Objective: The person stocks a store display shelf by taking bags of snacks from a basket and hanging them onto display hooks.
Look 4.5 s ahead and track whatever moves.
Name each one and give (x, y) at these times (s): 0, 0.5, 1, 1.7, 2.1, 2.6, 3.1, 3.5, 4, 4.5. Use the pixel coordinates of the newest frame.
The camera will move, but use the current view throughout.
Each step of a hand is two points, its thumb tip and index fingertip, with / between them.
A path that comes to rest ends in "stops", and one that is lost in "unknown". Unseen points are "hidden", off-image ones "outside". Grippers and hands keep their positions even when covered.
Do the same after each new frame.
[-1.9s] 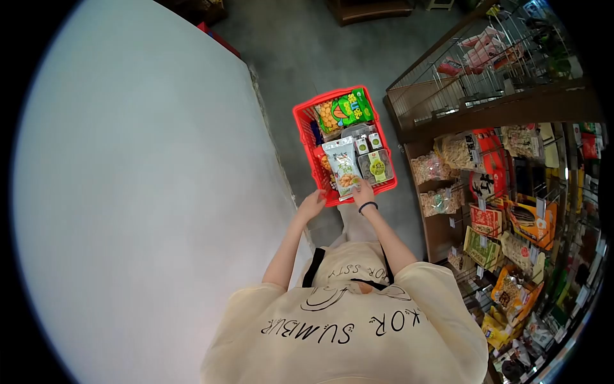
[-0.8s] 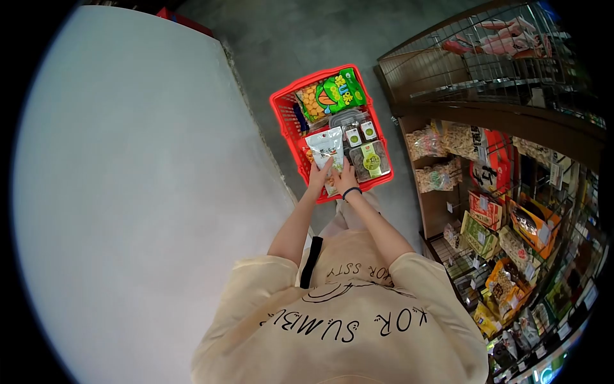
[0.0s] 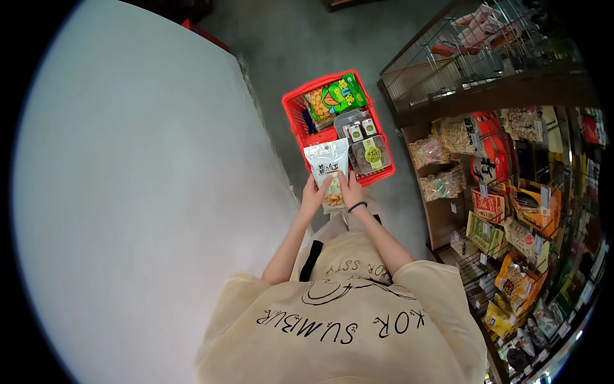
white and green snack bag: (330, 173) (345, 226) (383, 283) (458, 327) (483, 344) (504, 346) (516, 344) (523, 344) (525, 343) (527, 339)
left hand: (329, 178)/(325, 170) (342, 246)/(338, 234) (374, 305)/(373, 286) (472, 341)/(474, 334) (495, 355)/(495, 350) (514, 359)/(514, 354) (525, 358)/(527, 353) (531, 359)/(535, 353) (533, 359)/(533, 354) (538, 354)/(539, 348)
right hand: (338, 175)/(346, 174) (362, 230)/(357, 222) (401, 298)/(396, 288) (465, 346)/(466, 339) (487, 363)/(489, 360) (511, 365)/(511, 362) (522, 361)/(524, 358) (527, 360)/(530, 357) (528, 358)/(531, 358) (534, 355)/(536, 351)

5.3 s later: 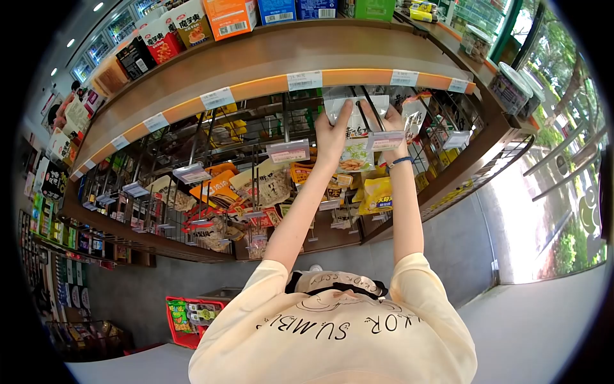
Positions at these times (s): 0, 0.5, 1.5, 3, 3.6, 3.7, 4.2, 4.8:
left hand: (350, 105)/(348, 107) (343, 112)/(326, 99) (317, 327)/(307, 321) outside/(257, 383) (248, 377)/(245, 374) (239, 371)/(236, 368) (213, 343)/(216, 342) (210, 337)/(217, 340)
right hand: (367, 104)/(365, 103) (369, 106)/(369, 105) (370, 295)/(371, 286) (267, 341)/(268, 339) (246, 337)/(248, 335) (238, 332)/(240, 330) (223, 337)/(225, 336) (222, 334)/(220, 324)

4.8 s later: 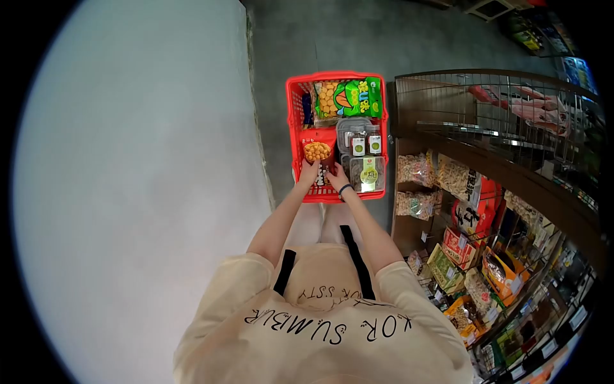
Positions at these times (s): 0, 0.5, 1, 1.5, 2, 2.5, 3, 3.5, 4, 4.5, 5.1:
red peanut snack bag: (318, 156) (319, 156) (322, 158) (307, 193) (283, 262) (294, 307) (354, 357) (377, 378) outside outside outside
left hand: (318, 157)/(308, 155) (318, 149)/(308, 154) (317, 150)/(311, 152) (284, 167)/(296, 169) (266, 235)/(270, 227) (285, 290)/(291, 272) (363, 344)/(366, 334) (393, 367)/(394, 363) (387, 383)/(388, 381) outside (462, 383)/(463, 380)
right hand: (324, 172)/(335, 160) (320, 161)/(332, 154) (322, 159)/(332, 149) (310, 188)/(319, 173) (301, 237)/(309, 218) (324, 285)/(325, 269) (374, 343)/(377, 335) (385, 370)/(390, 365) (382, 382)/(384, 380) outside outside/(459, 382)

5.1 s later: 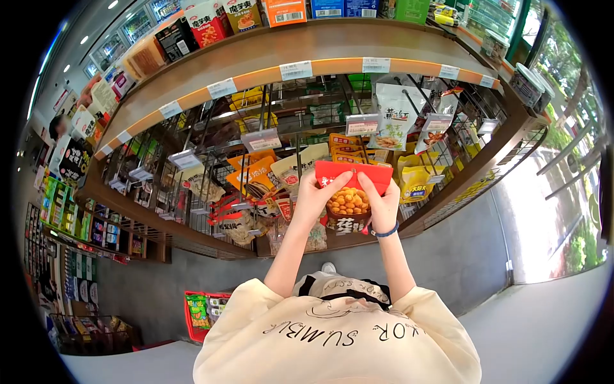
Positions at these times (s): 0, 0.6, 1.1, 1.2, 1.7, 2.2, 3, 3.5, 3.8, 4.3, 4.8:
red peanut snack bag: (350, 197) (354, 158) (354, 153) (354, 153) (354, 151) (351, 148) (340, 118) (334, 109) (336, 109) (340, 105) (340, 105)
left hand: (347, 176)/(345, 173) (350, 135)/(344, 122) (347, 128)/(344, 123) (347, 127)/(344, 123) (346, 123)/(347, 120) (343, 121)/(341, 120) (336, 97)/(335, 97) (329, 85)/(328, 84) (330, 85)/(327, 81) (326, 147)/(305, 126) (333, 315)/(327, 297)
right hand: (362, 177)/(363, 171) (366, 137)/(365, 134) (365, 132)/(367, 129) (365, 132)/(366, 127) (368, 129)/(365, 124) (362, 117)/(360, 117) (350, 97)/(346, 96) (346, 84)/(342, 86) (346, 86)/(346, 89) (346, 140)/(357, 124) (385, 281)/(387, 272)

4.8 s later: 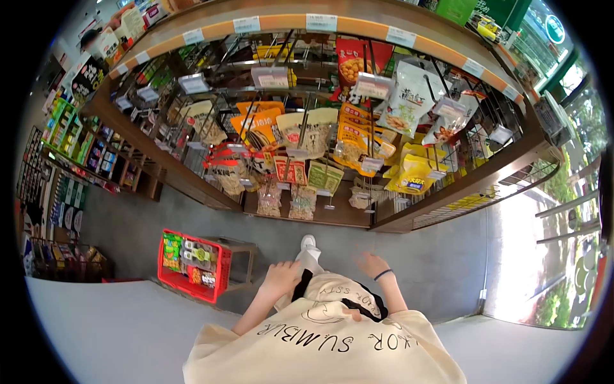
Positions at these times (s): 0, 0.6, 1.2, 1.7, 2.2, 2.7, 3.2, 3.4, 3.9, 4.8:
red peanut snack bag: (201, 276) (201, 276) (201, 276) (201, 276) (201, 276) (199, 276) (201, 276) (202, 277) (191, 281) (187, 318)
left hand: (299, 282)/(297, 263) (329, 315)/(325, 297) (266, 324)/(258, 315) (229, 333)/(223, 328) (212, 316)/(208, 312) (202, 282)/(205, 284) (194, 279)/(201, 283) (193, 281)/(202, 283) (182, 286)/(189, 287) (179, 318)/(181, 317)
right hand: (359, 264)/(364, 256) (374, 308)/(376, 304) (310, 281)/(313, 279) (268, 291)/(271, 288) (222, 290)/(225, 288) (202, 279)/(201, 268) (197, 275)/(201, 267) (197, 276)/(202, 270) (186, 277)/(191, 273) (177, 307)/(180, 304)

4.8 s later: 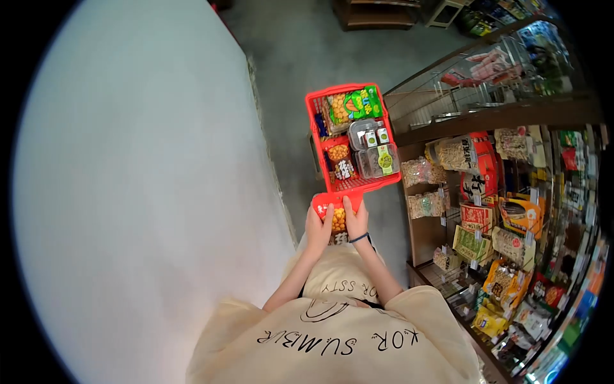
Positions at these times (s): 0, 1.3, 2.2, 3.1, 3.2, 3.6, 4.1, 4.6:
red peanut snack bag: (338, 217) (465, 328) (504, 340) (531, 325) (532, 325) (535, 323) (537, 322) (537, 316)
left hand: (330, 206)/(324, 201) (479, 325)/(480, 319) (513, 339)/(514, 335) (541, 324)/(542, 320) (542, 322)/(544, 318) (545, 321)/(547, 318) (549, 320)/(549, 317) (549, 314)/(550, 309)
right hand: (347, 198)/(348, 195) (477, 325)/(476, 321) (510, 343)/(511, 341) (538, 331)/(538, 327) (539, 331)/(539, 327) (540, 329)/(541, 325) (543, 327)/(544, 323) (544, 321)/(544, 315)

